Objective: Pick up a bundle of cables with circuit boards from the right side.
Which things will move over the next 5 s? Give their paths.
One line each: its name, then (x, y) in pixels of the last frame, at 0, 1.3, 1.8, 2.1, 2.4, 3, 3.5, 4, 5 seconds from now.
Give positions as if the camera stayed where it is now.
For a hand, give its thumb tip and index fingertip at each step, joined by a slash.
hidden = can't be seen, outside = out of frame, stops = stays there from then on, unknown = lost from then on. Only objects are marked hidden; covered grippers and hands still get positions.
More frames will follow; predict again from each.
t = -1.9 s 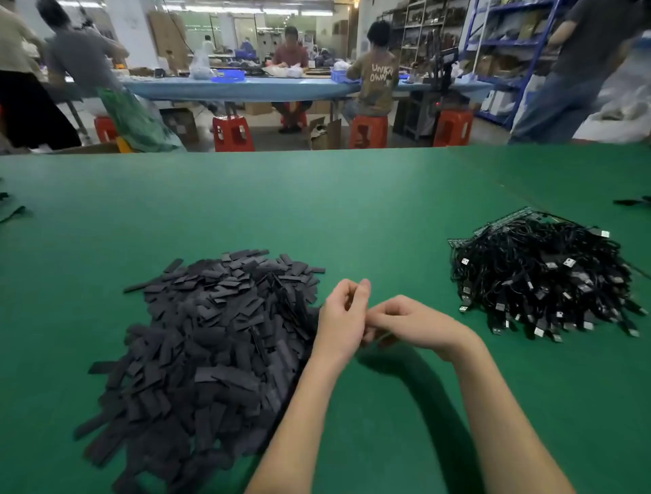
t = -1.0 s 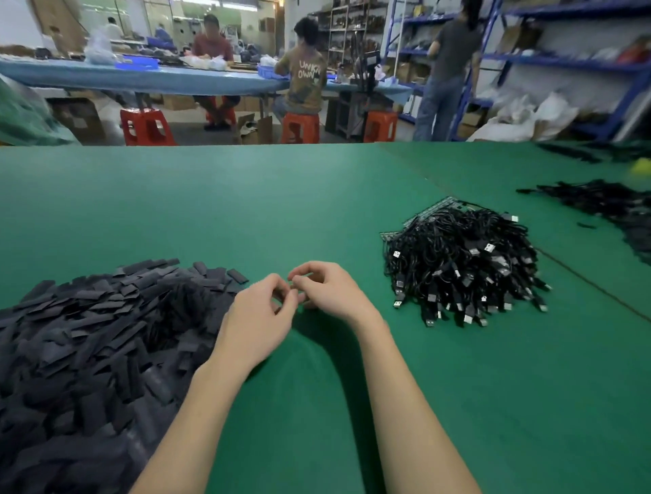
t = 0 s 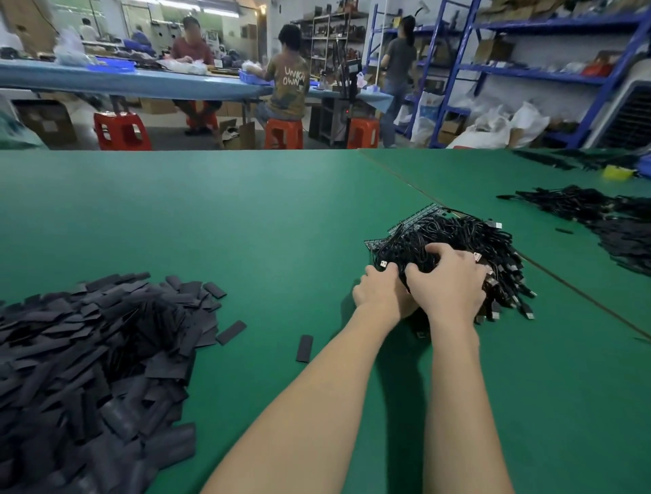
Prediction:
pile of black USB cables with circuit boards: (456, 255) (368, 300) (362, 315) stops
circuit board strip with attached cables: hidden (330, 280) (336, 274) (335, 269) (335, 257) (306, 284) (293, 289) (289, 284) (255, 321)
left hand: (407, 290)/(391, 275) (316, 248)/(314, 259) (346, 231)/(336, 234) (335, 224)/(335, 228) (310, 211)/(311, 218) (267, 247)/(276, 252) (252, 239)/(260, 243) (254, 222)/(264, 228) (242, 261)/(263, 265)
right hand: (414, 262)/(427, 246) (351, 272)/(356, 271) (356, 251)/(360, 257) (357, 240)/(363, 243) (373, 209)/(382, 223) (368, 192)/(350, 231) (308, 211)/(310, 235) (317, 202)/(304, 235) (304, 261)/(306, 259)

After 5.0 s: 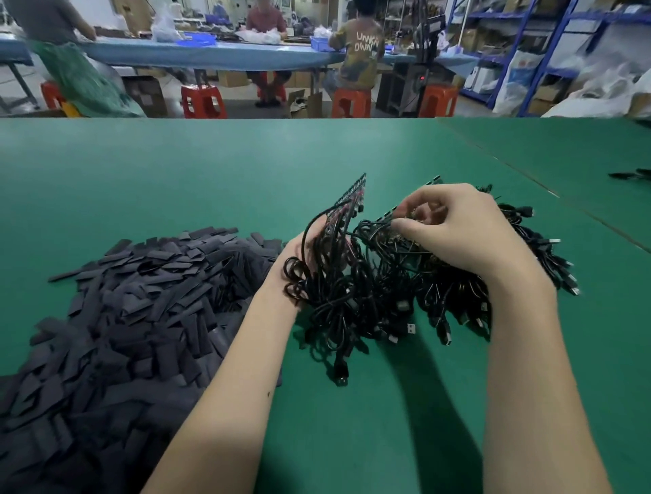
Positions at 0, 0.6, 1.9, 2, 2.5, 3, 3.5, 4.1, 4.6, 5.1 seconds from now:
pile of black USB cables with circuit boards: (473, 277) (473, 277) (473, 277) (473, 277) (473, 277) (496, 254) (484, 256) (458, 255) stops
circuit board strip with attached cables: (338, 277) (339, 282) (340, 290) (340, 290) (351, 291) (352, 293) (320, 289) (323, 283) (350, 260) (320, 245)
left hand: (325, 221)/(344, 226) (329, 223)/(339, 243) (332, 215)/(349, 244) (332, 214)/(341, 230) (327, 217)/(346, 230) (329, 223)/(354, 235) (298, 212)/(295, 230) (297, 210)/(296, 222) (292, 238)/(295, 262) (270, 272)/(264, 256)
right hand: (391, 222)/(394, 221) (379, 264)/(388, 258) (364, 227)/(363, 230) (361, 233)/(364, 232) (368, 239)/(367, 226) (384, 186)/(391, 188) (405, 191)/(421, 186) (384, 176)/(388, 188) (372, 201)/(369, 215) (348, 196)/(349, 207)

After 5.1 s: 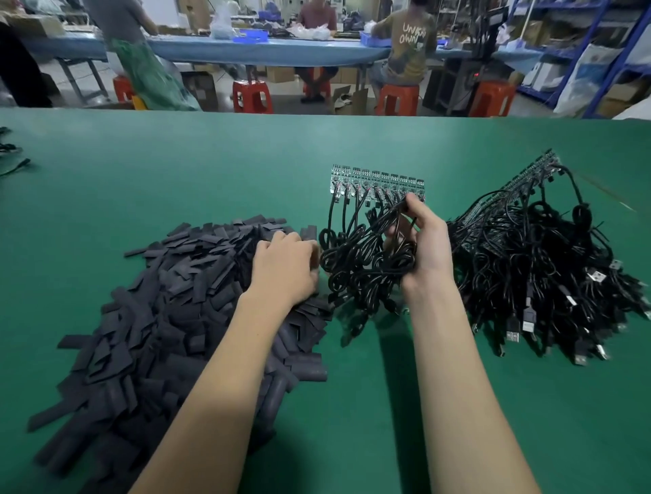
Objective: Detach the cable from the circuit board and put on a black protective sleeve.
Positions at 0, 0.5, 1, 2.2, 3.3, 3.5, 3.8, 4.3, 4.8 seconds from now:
circuit board strip with attached cables: (369, 242) (367, 250) (347, 269) (330, 308) (334, 326) stops
black USB cable with small circuit board: hidden hidden hidden (371, 286) (374, 301) (373, 300) (375, 295) (374, 290) (350, 286)
flat black protective sleeve: hidden hidden hidden hidden (310, 233) (310, 234) (313, 233) (323, 216) (333, 222)
left hand: (315, 265)/(310, 249) (309, 261)/(313, 268) (286, 165)/(314, 190) (349, 226)/(353, 232) (312, 249)/(310, 244) (308, 247)/(308, 246) (306, 236)/(306, 238) (324, 217)/(318, 212) (333, 223)/(332, 219)
right hand: (401, 195)/(402, 206) (398, 194)/(393, 207) (360, 213)/(362, 227) (360, 229)/(357, 230) (341, 234)/(340, 237) (337, 232)/(338, 235) (336, 235)/(336, 232) (336, 228)/(342, 225) (337, 218)/(333, 210)

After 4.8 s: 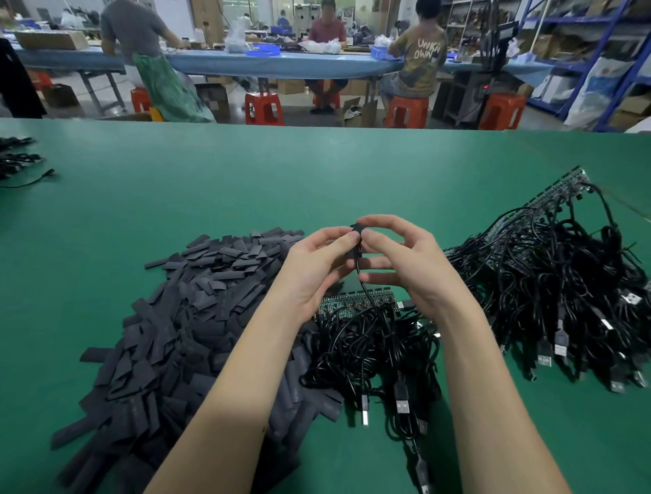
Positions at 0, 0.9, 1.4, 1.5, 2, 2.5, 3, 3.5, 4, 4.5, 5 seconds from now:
black USB cable with small circuit board: (374, 304) (369, 303) (347, 304) (347, 304) (346, 305) (339, 304) (337, 308) (349, 304) (350, 303) (352, 302) (357, 297)
flat black protective sleeve: (357, 237) (381, 233) (377, 224) (371, 226) (386, 215) (378, 225) (374, 243) (387, 234) (385, 234) (381, 235) (368, 223)
left hand: (356, 238)/(356, 235) (345, 225)/(341, 220) (354, 234)/(358, 231) (353, 233)/(356, 230) (354, 237)/(353, 236) (351, 245)/(352, 242) (345, 262)/(340, 252) (359, 250)/(351, 241) (361, 256)/(365, 246) (368, 255)/(363, 245) (358, 250)/(352, 238)
right hand: (363, 234)/(358, 225) (393, 227)/(394, 228) (379, 209)/(371, 216) (370, 216)/(365, 217) (384, 218)/(386, 199) (369, 233)/(373, 211) (372, 251)/(369, 231) (386, 239)/(381, 217) (382, 232)/(383, 226) (378, 236)/(378, 231) (365, 223)/(372, 201)

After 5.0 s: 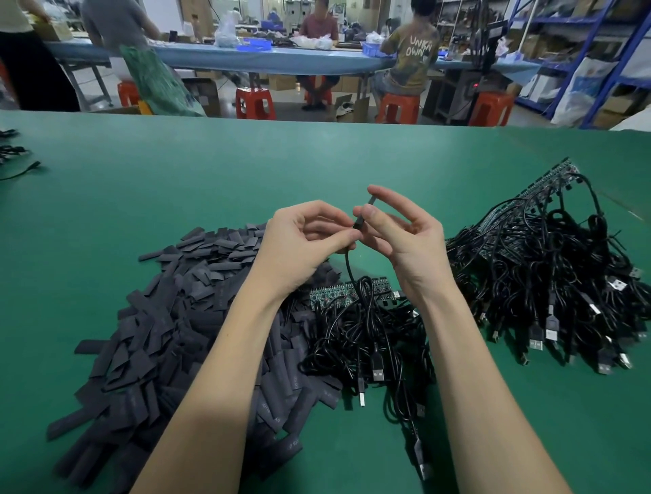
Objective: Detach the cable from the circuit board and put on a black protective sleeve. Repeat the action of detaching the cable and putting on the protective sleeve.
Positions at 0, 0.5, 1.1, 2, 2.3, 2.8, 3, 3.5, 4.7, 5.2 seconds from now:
black USB cable with small circuit board: (355, 285) (355, 289) (355, 285) (355, 284) (356, 284) (354, 285) (360, 278) (376, 194) (342, 198) (351, 203)
flat black protective sleeve: (366, 212) (364, 215) (369, 215) (365, 215) (367, 213) (362, 216) (355, 201) (423, 167) (389, 194) (388, 195)
left hand: (356, 239)/(350, 227) (358, 240)/(350, 231) (363, 235)/(359, 221) (361, 238)/(350, 231) (363, 237)/(351, 232) (358, 239)/(348, 232) (357, 223)/(345, 220) (326, 236)/(328, 240) (338, 251)/(336, 258) (343, 248)/(343, 251)
right hand: (363, 211)/(369, 190) (361, 216)/(365, 196) (368, 212)/(369, 196) (366, 214)/(366, 196) (367, 213)/(367, 194) (361, 213)/(362, 196) (357, 238)/(354, 232) (375, 181)/(372, 182) (345, 195)/(344, 192) (384, 272)/(390, 286)

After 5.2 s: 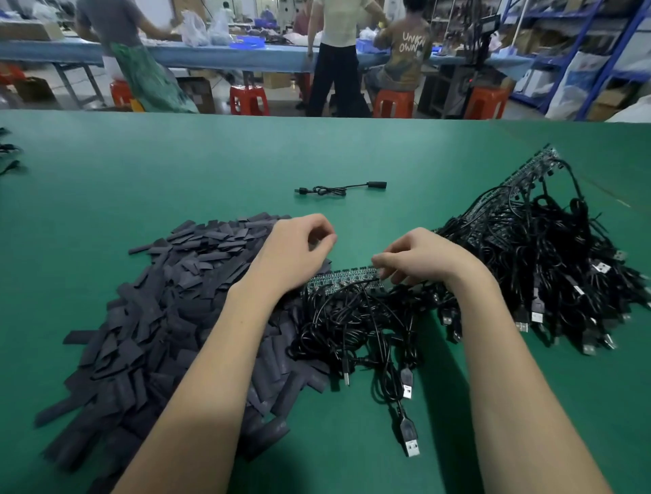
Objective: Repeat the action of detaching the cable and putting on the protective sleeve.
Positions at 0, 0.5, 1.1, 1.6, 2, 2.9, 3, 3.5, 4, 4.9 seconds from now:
circuit board strip with attached cables: (358, 318) (346, 312) (342, 313) (364, 325) stops
black USB cable with small circuit board: hidden (350, 292) (348, 291) (350, 249) (312, 249) (276, 278) stops
flat black protective sleeve: hidden hidden hidden hidden hidden hidden hidden (342, 231) (352, 197) (348, 206)
left hand: (331, 236)/(332, 239) (363, 251)/(361, 255) (360, 250)/(359, 249) (347, 202)/(355, 213) (339, 207)/(341, 204) (302, 218)/(303, 210) (302, 217)/(303, 210) (302, 217)/(312, 214) (313, 218)/(325, 216) (317, 225)/(327, 222)
right hand: (372, 259)/(378, 273) (371, 253)/(365, 246) (365, 242)/(365, 240) (366, 194)/(376, 192) (355, 177)/(349, 190) (347, 243)/(345, 232) (314, 258)/(312, 256) (336, 230)/(346, 226) (351, 193)/(353, 185) (346, 208)/(346, 198)

